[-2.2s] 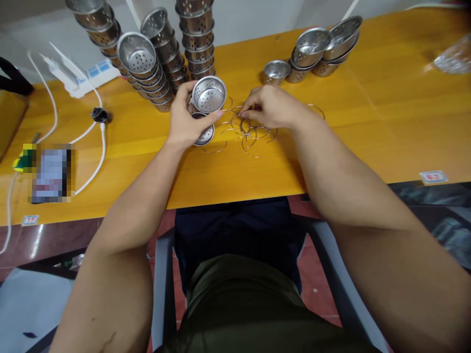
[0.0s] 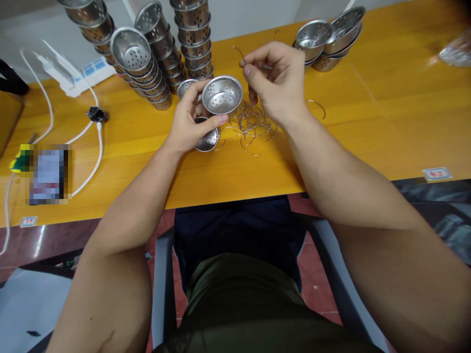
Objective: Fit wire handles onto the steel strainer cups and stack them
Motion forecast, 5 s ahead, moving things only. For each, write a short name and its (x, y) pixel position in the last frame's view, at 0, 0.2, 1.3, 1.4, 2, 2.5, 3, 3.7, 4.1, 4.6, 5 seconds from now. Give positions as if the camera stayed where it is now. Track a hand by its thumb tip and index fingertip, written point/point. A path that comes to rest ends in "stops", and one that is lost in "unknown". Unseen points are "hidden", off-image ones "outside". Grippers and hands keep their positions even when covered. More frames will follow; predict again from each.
perforated steel strainer cup: (222, 96) (224, 96) (215, 95) (216, 96) (220, 103) (224, 114) (225, 112) (224, 115) (224, 115) (225, 115) (225, 108)
curved wire handle: (242, 58) (241, 69) (237, 59) (237, 72) (234, 90) (228, 103) (227, 102) (224, 105) (223, 105) (225, 106) (229, 100)
left hand: (222, 128)/(214, 84) (222, 128)/(216, 81) (220, 126)/(209, 82) (221, 126)/(210, 83) (226, 132)/(218, 91) (228, 135)/(223, 97) (233, 134)/(225, 97) (236, 134)/(225, 100) (237, 134)/(225, 101) (238, 133)/(226, 103) (235, 126)/(223, 101)
right hand: (235, 64)/(241, 70) (233, 65)/(240, 76) (228, 72)/(237, 75) (226, 80)/(235, 80) (224, 98)/(230, 93) (215, 97)/(228, 105) (223, 99)/(225, 103) (221, 99)/(221, 104) (232, 100)/(218, 104) (226, 102)/(220, 107) (231, 97)/(223, 95)

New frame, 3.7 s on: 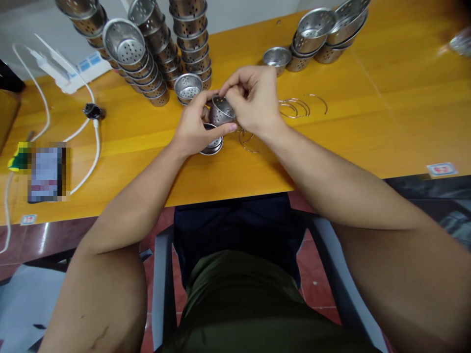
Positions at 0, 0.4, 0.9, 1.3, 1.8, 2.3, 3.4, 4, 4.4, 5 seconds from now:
perforated steel strainer cup: (222, 111) (222, 110) (223, 111) (223, 104) (219, 104) (219, 97) (220, 98) stops
curved wire handle: (222, 100) (221, 101) (223, 101) (226, 95) (236, 101) (246, 67) (233, 79) (234, 81) (233, 84) (232, 88)
left hand: (234, 130)/(223, 95) (235, 131)/(223, 96) (236, 129)/(224, 99) (233, 122)/(221, 96) (229, 122)/(217, 101) (223, 119)/(214, 83) (225, 126)/(216, 85) stops
right hand: (219, 94)/(219, 99) (229, 95)/(215, 100) (224, 97)/(218, 102) (228, 91)/(220, 90) (228, 100)/(218, 102) (233, 81)/(252, 53) (228, 83)/(221, 77) (233, 84)/(222, 78) (235, 92)/(224, 83) (228, 94)/(230, 85)

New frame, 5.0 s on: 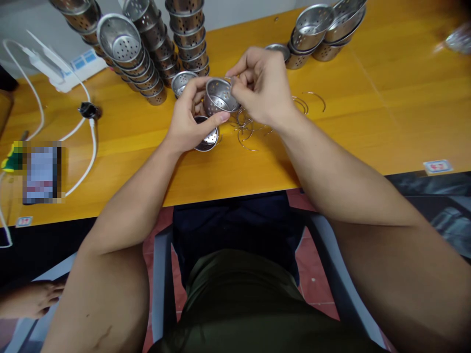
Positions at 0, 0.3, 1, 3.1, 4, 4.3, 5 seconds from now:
perforated steel strainer cup: (221, 97) (222, 99) (218, 96) (275, 45) stops
perforated steel strainer cup: (207, 138) (207, 138) (207, 138) (202, 103) (208, 94) (210, 95) (205, 91)
left hand: (226, 125)/(216, 85) (226, 123)/(218, 87) (220, 123)/(211, 80) (193, 67)/(198, 89) (228, 114)/(214, 91) (232, 118)/(212, 78) (216, 114)/(205, 76)
right hand: (226, 92)/(228, 83) (225, 92)/(227, 82) (229, 82)/(227, 79) (250, 89)/(245, 92) (247, 120)/(244, 116) (248, 118)/(242, 117) (247, 100)/(246, 101)

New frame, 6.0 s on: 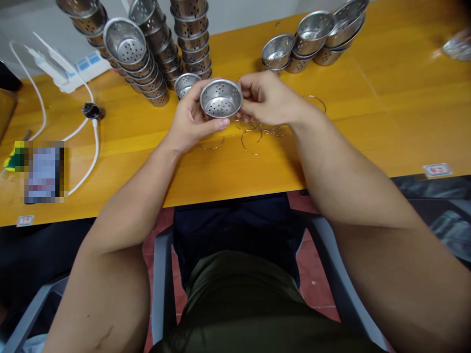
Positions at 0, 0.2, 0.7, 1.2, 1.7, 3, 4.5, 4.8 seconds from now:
perforated steel strainer cup: (221, 100) (222, 102) (222, 106) (222, 109) (218, 109) (210, 107) (285, 30) (276, 40)
curved wire handle: (243, 98) (244, 90) (234, 88) (228, 97) (218, 107) (215, 109) hidden hidden
left hand: (230, 127)/(219, 85) (221, 141)/(220, 82) (227, 131)/(218, 96) (229, 134)/(222, 95) (232, 125)/(222, 100) (227, 127)/(216, 92) (215, 118)/(204, 79) (201, 100)/(186, 73)
right hand: (228, 114)/(237, 108) (224, 106)/(238, 99) (224, 91)/(235, 93) (218, 103)/(226, 96) (207, 103)/(222, 105) (222, 113)/(224, 111) (290, 49)/(286, 41) (279, 62)/(280, 39)

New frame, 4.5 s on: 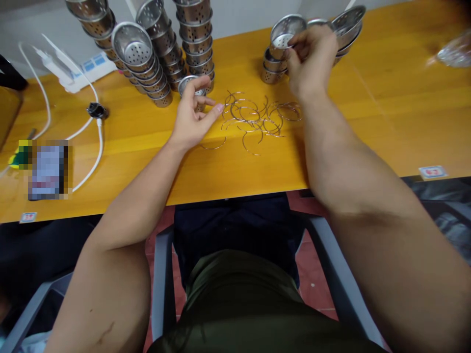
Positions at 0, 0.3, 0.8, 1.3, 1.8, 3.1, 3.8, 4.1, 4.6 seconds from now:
perforated steel strainer cup: (287, 35) (278, 45) stops
perforated steel strainer cup: (191, 86) (191, 86) (192, 93) (193, 91) (196, 91) (222, 105) (223, 101) (221, 97) (216, 98)
curved wire handle: hidden hidden hidden hidden (233, 99) (241, 68) (246, 63) (245, 67) (245, 107)
left hand: (218, 119)/(207, 81) (205, 102)/(190, 75) (201, 108)/(191, 103) (203, 106)/(188, 87) (202, 105)/(193, 79) (229, 127)/(226, 91) (228, 133)/(219, 88) (226, 127)/(213, 85) (229, 123)/(215, 79)
right hand: (291, 54)/(287, 46) (281, 66)/(282, 44) (246, 117)/(243, 116) (238, 117)/(240, 116) (228, 110)/(237, 106) (222, 85)/(232, 80) (244, 52)/(244, 61) (240, 58)/(245, 68) (223, 90)/(233, 85)

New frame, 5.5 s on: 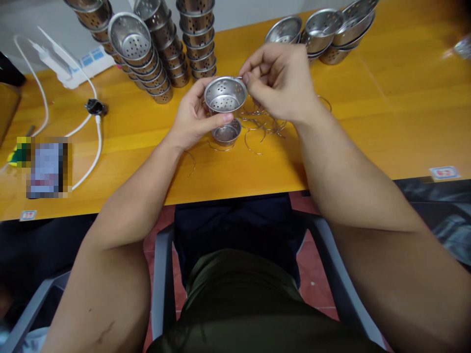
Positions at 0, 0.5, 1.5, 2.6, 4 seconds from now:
perforated steel strainer cup: (225, 96) (230, 105) (220, 104) (211, 96) (280, 24)
curved wire handle: (237, 78) (236, 92) (221, 107) (214, 103) hidden
left hand: (232, 122)/(222, 83) (232, 136)/(225, 92) (240, 121)/(225, 96) (227, 116)/(215, 79) (214, 113)/(203, 76)
right hand: (228, 80)/(241, 82) (236, 98)/(235, 93) (224, 98)/(224, 100) (218, 107)/(223, 93) (284, 60)/(276, 41)

